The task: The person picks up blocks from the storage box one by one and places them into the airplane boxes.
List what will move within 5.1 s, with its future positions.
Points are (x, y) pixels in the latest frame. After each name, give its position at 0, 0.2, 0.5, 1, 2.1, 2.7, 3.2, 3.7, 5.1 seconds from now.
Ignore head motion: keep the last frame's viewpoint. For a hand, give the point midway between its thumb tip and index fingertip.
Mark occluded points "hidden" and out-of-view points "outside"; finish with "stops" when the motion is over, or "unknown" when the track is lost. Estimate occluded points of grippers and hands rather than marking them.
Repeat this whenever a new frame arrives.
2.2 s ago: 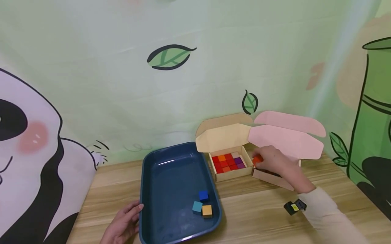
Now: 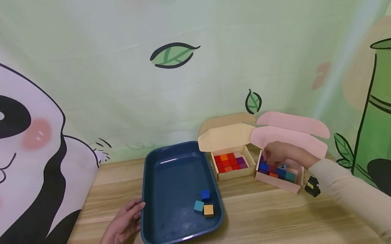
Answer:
blue block: (206, 195) (206, 195) (206, 195) (206, 195) (192, 189) (191, 177) (195, 177) (201, 180) (259, 168)
right hand: (258, 161) (242, 160) (211, 177) (195, 187) (185, 181) (186, 172) (189, 173) (196, 178) (248, 166)

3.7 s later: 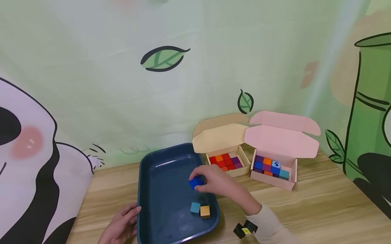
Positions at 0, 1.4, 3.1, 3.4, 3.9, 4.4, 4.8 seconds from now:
blue block: (196, 182) (253, 167) (284, 167) stops
teal block: (195, 208) (195, 208) (195, 208) (195, 208) (195, 208) (186, 203) (179, 199)
right hand: (191, 180) (242, 166) (272, 157) (256, 158) (195, 184) (189, 206) (176, 196)

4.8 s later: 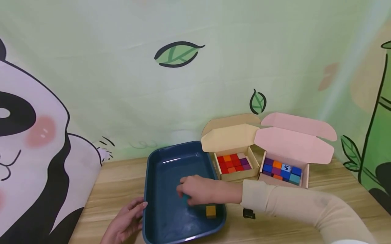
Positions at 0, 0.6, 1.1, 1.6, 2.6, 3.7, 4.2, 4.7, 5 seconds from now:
teal block: (186, 197) (180, 171) (191, 165) (215, 163) (262, 161) hidden (288, 181) stops
right hand: (183, 194) (178, 169) (188, 163) (211, 160) (252, 159) (275, 175) (269, 170) (218, 182) (202, 206)

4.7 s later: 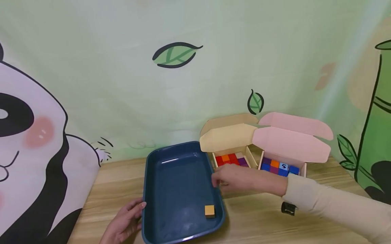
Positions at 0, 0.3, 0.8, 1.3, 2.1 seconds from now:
yellow block: (210, 211) (210, 211) (201, 205) (191, 198) (199, 183)
right hand: (216, 182) (201, 206) (198, 207) (187, 196) (194, 181)

